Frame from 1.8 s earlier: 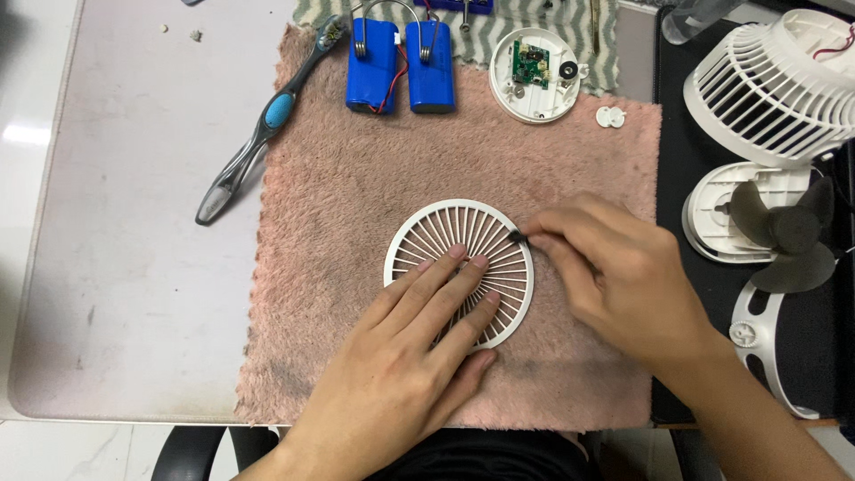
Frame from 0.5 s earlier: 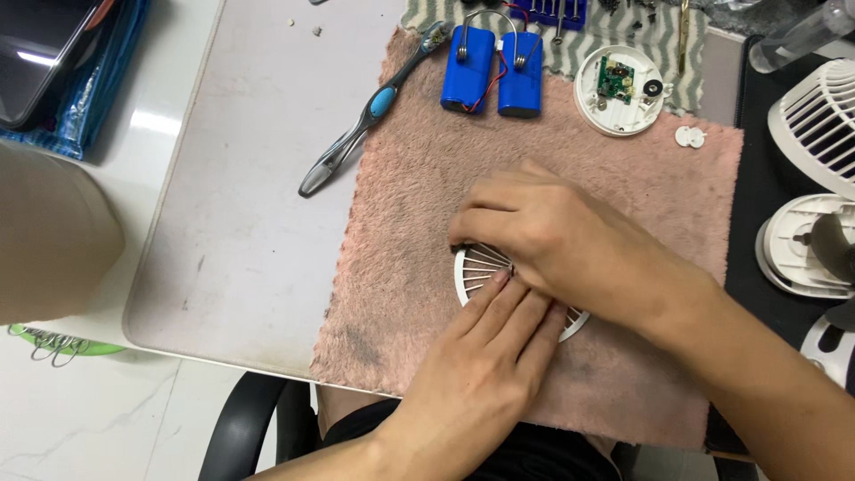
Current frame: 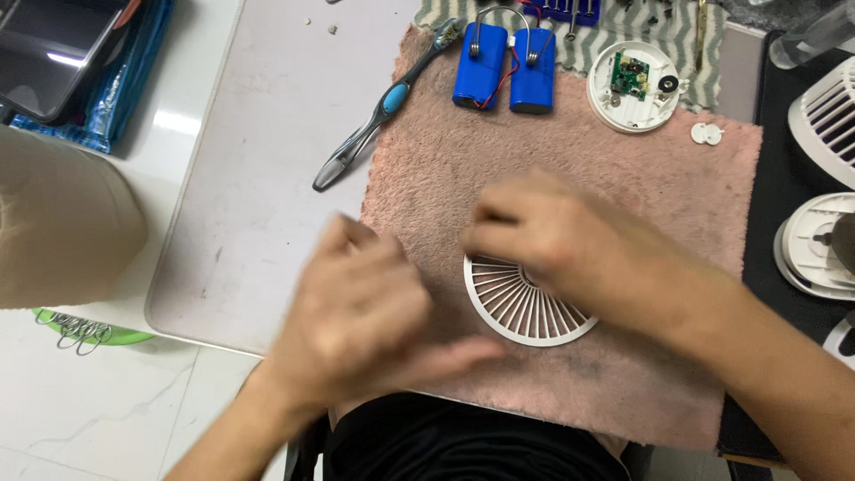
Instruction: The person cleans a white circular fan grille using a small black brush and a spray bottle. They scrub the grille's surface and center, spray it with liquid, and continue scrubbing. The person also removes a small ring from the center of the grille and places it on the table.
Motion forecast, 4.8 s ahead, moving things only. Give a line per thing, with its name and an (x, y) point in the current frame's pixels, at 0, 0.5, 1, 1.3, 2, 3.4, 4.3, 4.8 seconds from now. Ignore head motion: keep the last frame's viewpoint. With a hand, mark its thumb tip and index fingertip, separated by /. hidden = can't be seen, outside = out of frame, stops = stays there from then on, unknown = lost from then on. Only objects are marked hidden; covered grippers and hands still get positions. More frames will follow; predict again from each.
small black brush: hidden hidden hidden hidden (599, 339) (620, 265) (568, 187) (603, 295)
left hand: (508, 345)/(405, 332) (415, 239)/(443, 217) (478, 267)/(494, 241) (488, 285)/(496, 248) (499, 294)/(509, 245) (503, 277)/(513, 246) (499, 270)/(502, 236) (502, 278)/(508, 244)
right hand: (500, 258)/(466, 242) (504, 282)/(482, 270) (516, 324)/(476, 315) (545, 330)/(496, 333) (598, 351)/(576, 329) (643, 277)/(616, 272) (571, 207)/(559, 181) (637, 311)/(601, 296)

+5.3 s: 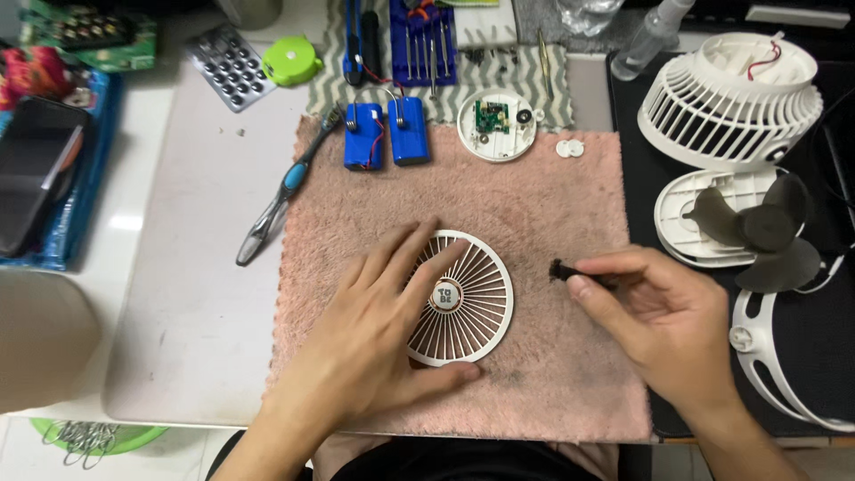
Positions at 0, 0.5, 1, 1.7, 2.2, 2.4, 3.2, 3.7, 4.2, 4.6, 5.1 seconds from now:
white circular fan grille: (448, 297) (477, 294) (448, 304) (443, 303) (447, 291) stops
small black brush: (577, 274) (618, 268) (579, 278) (536, 241) (524, 248) (517, 250) (522, 256) stops
clear spray bottle: (649, 40) (649, 40) (649, 40) (649, 40) (649, 40) (649, 40) (640, 43) (711, 152) (560, 303) (569, 308) (596, 264)
left hand: (479, 378)/(459, 242) (524, 392)/(446, 169) (451, 410)/(421, 223) (406, 392)/(407, 302) (277, 289)/(269, 251) (308, 288)/(301, 246) (413, 411)/(389, 281) (391, 351)/(372, 277) (311, 277)/(306, 264) (281, 273)/(287, 269) (287, 273)/(287, 276)
right hand: (573, 289)/(580, 268) (613, 280)/(618, 251) (579, 288)/(583, 277) (549, 262)/(534, 220) (539, 261)/(524, 211) (529, 260)/(511, 219) (625, 39)/outside (742, 142)/(758, 75) (522, 318)/(515, 273) (532, 322)/(528, 284) (555, 279)/(561, 235)

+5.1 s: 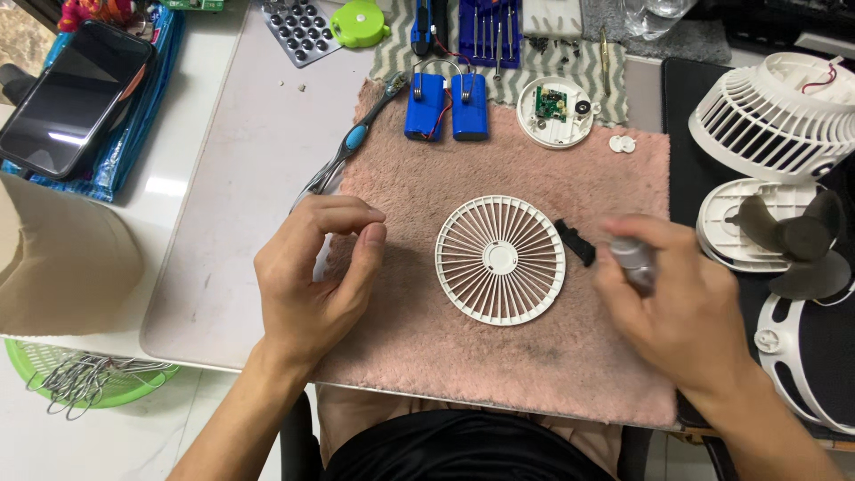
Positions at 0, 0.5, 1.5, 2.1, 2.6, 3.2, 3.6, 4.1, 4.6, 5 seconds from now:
small black brush: (574, 242) (574, 242) (582, 233) (543, 233) (532, 237) (529, 244) (508, 261) (511, 251) (527, 248) (519, 267)
clear spray bottle: (633, 259) (707, 111) (664, 102) stops
left hand: (372, 222)/(372, 225) (395, 239)/(395, 239) (466, 293)/(454, 267) (506, 330)/(460, 240) (492, 307)/(453, 223) (484, 304)/(452, 217) (481, 302)/(450, 216) (486, 307)/(452, 217) (489, 305)/(455, 216) (490, 305)/(467, 228)
right hand: (608, 264)/(622, 222) (695, 108)/(773, 20) (579, 258)/(576, 208) (562, 232)/(542, 221) (528, 235)/(529, 201) (530, 241)/(516, 235) (498, 263)/(502, 251) (502, 252)/(506, 243) (514, 243)/(523, 237) (502, 263)/(511, 255)

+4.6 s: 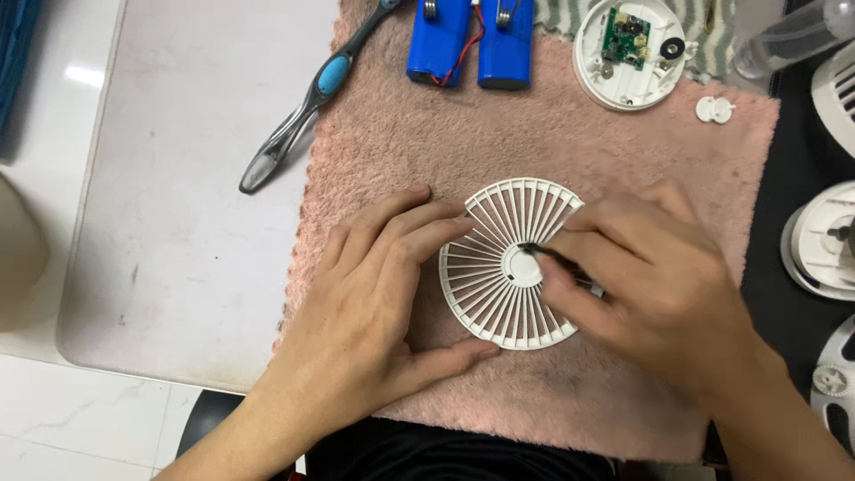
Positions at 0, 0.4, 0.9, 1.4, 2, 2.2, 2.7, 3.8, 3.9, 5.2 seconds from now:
white circular fan grille: (522, 263) (527, 261) (534, 260) (534, 257) (535, 258) (534, 259) (552, 303) (645, 234) (642, 232) (633, 176)
small black brush: (556, 259) (543, 284) (579, 266) (616, 249) (611, 252) (615, 249) hidden hidden hidden (733, 201)
left hand: (498, 349)/(464, 224) (499, 345)/(479, 240) (508, 342)/(520, 279) (509, 340)/(516, 274) (507, 343)/(515, 275) (508, 347)/(514, 274) (539, 283)/(544, 148) (645, 229)/(645, 167) (640, 225)/(636, 162) (621, 216)/(600, 146)
right hand: (539, 254)/(554, 248) (521, 280)/(535, 274) (616, 236)/(607, 223) (594, 268)/(554, 264) (583, 280)/(552, 268) (594, 268)/(548, 264) (583, 277)/(581, 219) (711, 196)/(698, 188) (711, 196)/(695, 191) (646, 199)/(727, 127)

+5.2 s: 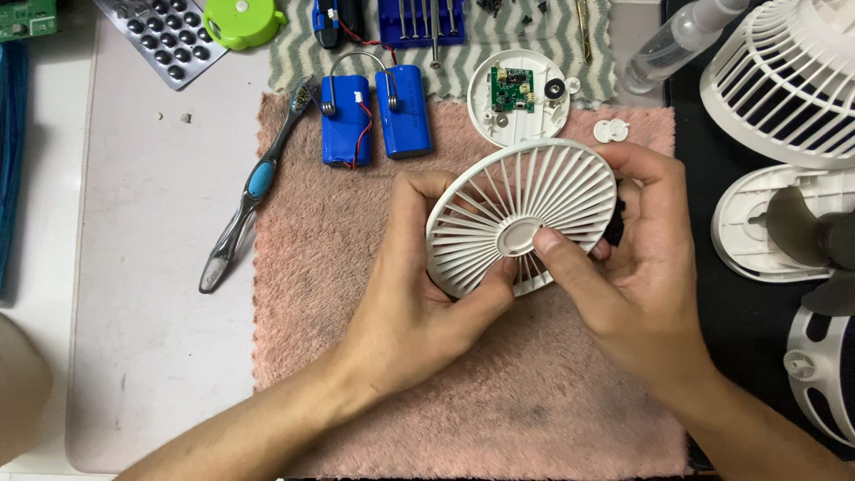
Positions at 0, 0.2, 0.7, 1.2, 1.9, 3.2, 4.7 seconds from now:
white circular fan grille: (521, 220) (521, 214) (517, 212) (513, 221) (525, 212) (551, 227) (535, 279)
small black brush: (616, 224) (618, 227) (612, 244) (605, 262) (616, 229) hidden (698, 311)
left hand: (506, 264)/(472, 207) (509, 254)/(467, 198) (495, 246)/(465, 172) (492, 253)/(461, 186) (513, 269)/(497, 164) (505, 280)/(512, 210) (443, 182)/(470, 148)
right hand: (542, 236)/(595, 160) (548, 235)/(607, 158) (535, 243)/(605, 173) (530, 256)/(605, 187) (547, 241)/(591, 137) (531, 266)/(590, 185) (604, 326)/(577, 317)

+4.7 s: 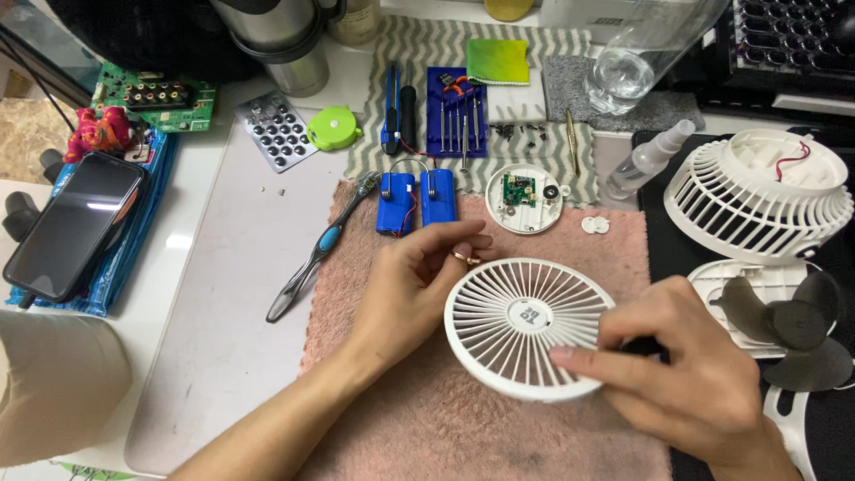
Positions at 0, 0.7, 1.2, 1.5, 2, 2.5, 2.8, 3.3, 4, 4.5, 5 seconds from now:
white circular fan grille: (532, 327) (518, 352) (535, 377) (527, 338) (526, 346) (526, 346) (526, 346) (526, 346) (487, 358) stops
small black brush: (641, 347) (617, 360) (623, 354) (613, 308) (614, 327) (616, 345) (605, 361) (614, 373) (554, 350) (491, 362) (480, 352)
small copper ring: (465, 257) (466, 252) (479, 266) (480, 271) (481, 282) (476, 290) (474, 295) (488, 251) stops
left hand: (467, 251)/(488, 229) (476, 257)/(486, 221) (490, 271)/(490, 230) (487, 323)/(493, 271) (542, 447)/(505, 279) (506, 413)/(481, 294) (484, 319)/(475, 297) (500, 275)/(501, 241) (486, 460)/(452, 315) (450, 423)/(437, 380) (446, 421)/(436, 381)
right hand: (579, 360)/(558, 348) (560, 378)/(536, 375) (556, 376)/(550, 362) (567, 306)/(561, 255) (602, 346)/(616, 278) (608, 357)/(610, 331) (593, 378)/(595, 356) (599, 388)/(599, 368) (558, 364)/(554, 338) (484, 361)/(481, 351) (485, 355)/(478, 343)

